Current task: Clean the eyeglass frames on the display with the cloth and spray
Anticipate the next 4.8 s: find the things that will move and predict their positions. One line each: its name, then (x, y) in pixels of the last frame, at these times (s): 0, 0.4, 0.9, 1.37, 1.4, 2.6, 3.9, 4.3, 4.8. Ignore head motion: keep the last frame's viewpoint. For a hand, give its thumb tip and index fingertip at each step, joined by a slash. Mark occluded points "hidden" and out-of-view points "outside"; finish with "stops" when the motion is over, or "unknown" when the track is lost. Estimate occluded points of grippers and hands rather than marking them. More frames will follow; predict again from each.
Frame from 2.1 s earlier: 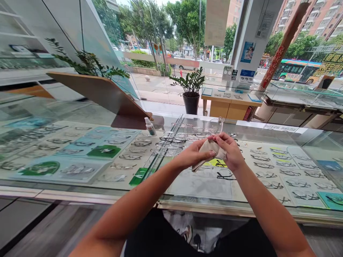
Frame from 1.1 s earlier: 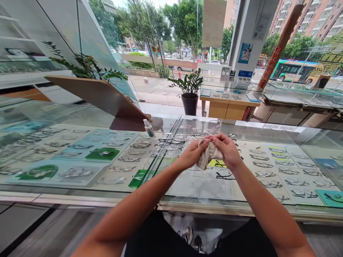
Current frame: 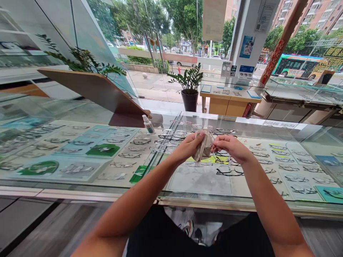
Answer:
clear-framed eyeglasses: (209, 141) (210, 142) (210, 144) (205, 143) (205, 143) (209, 145) (209, 148) stops
left hand: (207, 131)/(208, 144) (211, 143)/(210, 142) (209, 137)/(209, 140) (204, 128)/(200, 138) (203, 127)/(200, 137) (204, 138)/(205, 137) (207, 144)/(205, 140) (205, 139)/(204, 140) (204, 136)/(204, 139)
right hand: (212, 143)/(215, 148) (213, 142)/(216, 147) (212, 139)/(215, 145) (204, 141)/(207, 148) (204, 141)/(207, 147) (209, 140)/(212, 146) (207, 145)/(208, 150) (209, 142)/(210, 149) (209, 142)/(211, 150)

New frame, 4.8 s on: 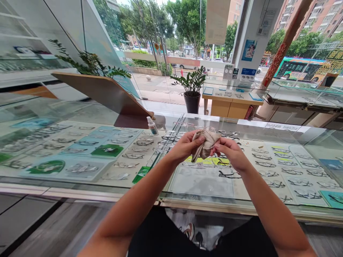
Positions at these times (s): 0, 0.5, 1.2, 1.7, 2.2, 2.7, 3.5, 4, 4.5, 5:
clear-framed eyeglasses: (212, 149) (211, 150) (211, 151) (210, 151) (211, 149) (208, 149) (220, 127) (237, 129) (237, 133) (230, 112)
beige cleaning cloth: (205, 142) (205, 143) (203, 144) (202, 144) (204, 143) (202, 143) (195, 142) (215, 112) (221, 123) (204, 109)
left hand: (207, 138)/(207, 141) (206, 137)/(205, 141) (211, 145)/(208, 140) (210, 144)/(208, 141) (208, 138)/(207, 141) (204, 130)/(202, 141) (207, 132)/(195, 141) (232, 111)/(226, 115) (236, 144)/(242, 109) (226, 121)/(223, 93)
right hand: (212, 144)/(214, 151) (211, 145)/(211, 151) (210, 146)/(208, 150) (211, 146)/(209, 150) (212, 145)/(211, 151) (211, 145)/(209, 150) (227, 131)/(228, 136) (242, 130)/(242, 135) (244, 136)/(243, 142) (238, 106)/(234, 119)

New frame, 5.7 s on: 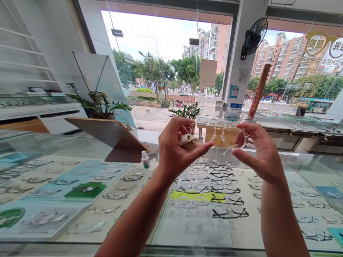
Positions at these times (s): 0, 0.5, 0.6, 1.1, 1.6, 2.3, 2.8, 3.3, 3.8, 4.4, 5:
clear-framed eyeglasses: (220, 136) (221, 131) (221, 131) (221, 131) (218, 131) (219, 130) (218, 128) (218, 128) (219, 127) (218, 126) (219, 123)
left hand: (215, 144)/(195, 126) (214, 144)/(196, 124) (212, 144)/(196, 124) (212, 142)/(195, 124) (210, 141)/(194, 123) (213, 141)/(197, 122) (212, 140)/(196, 120) (209, 136)/(197, 119) (207, 133)/(200, 117) (209, 134)/(197, 115) (209, 132)/(197, 112)
right hand: (230, 150)/(236, 127) (233, 144)/(242, 125) (234, 142)/(243, 124) (265, 123)/(261, 123) (229, 141)/(234, 131) (230, 139)/(235, 125) (229, 138)/(235, 123) (228, 140)/(236, 127) (229, 140)/(236, 126) (230, 138)/(234, 124) (232, 135)/(234, 117)

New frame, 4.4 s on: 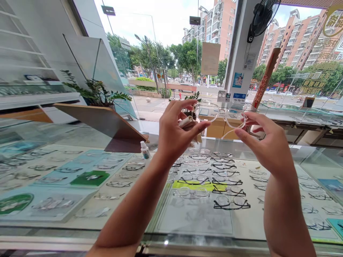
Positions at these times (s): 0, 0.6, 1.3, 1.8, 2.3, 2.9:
clear-framed eyeglasses: (221, 115) (223, 111) (215, 108) (220, 110) (224, 112) (220, 113)
beige cleaning cloth: (189, 127) (190, 127) (182, 123) (184, 123) (191, 126) (189, 131)
left hand: (211, 123)/(198, 102) (211, 122)/(198, 98) (209, 122)/(188, 96) (211, 121)/(189, 94) (213, 120)/(198, 97) (207, 114)/(193, 102)
right hand: (234, 129)/(239, 113) (237, 125)/(241, 104) (230, 126)/(237, 102) (256, 114)/(246, 101) (254, 115)/(244, 99) (252, 114)/(244, 117)

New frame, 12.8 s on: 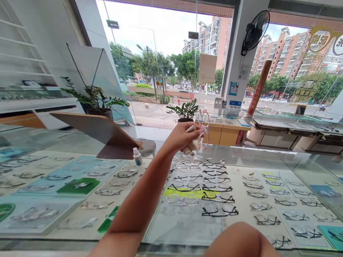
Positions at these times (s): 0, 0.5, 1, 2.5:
clear-framed eyeglasses: (204, 128) (206, 129) (197, 126) (217, 122)
beige cleaning cloth: (192, 141) (194, 141) (184, 140) (198, 136)
left hand: (207, 132)/(200, 133) (208, 134)/(201, 133) (202, 127)/(193, 127) (207, 132)/(212, 128)

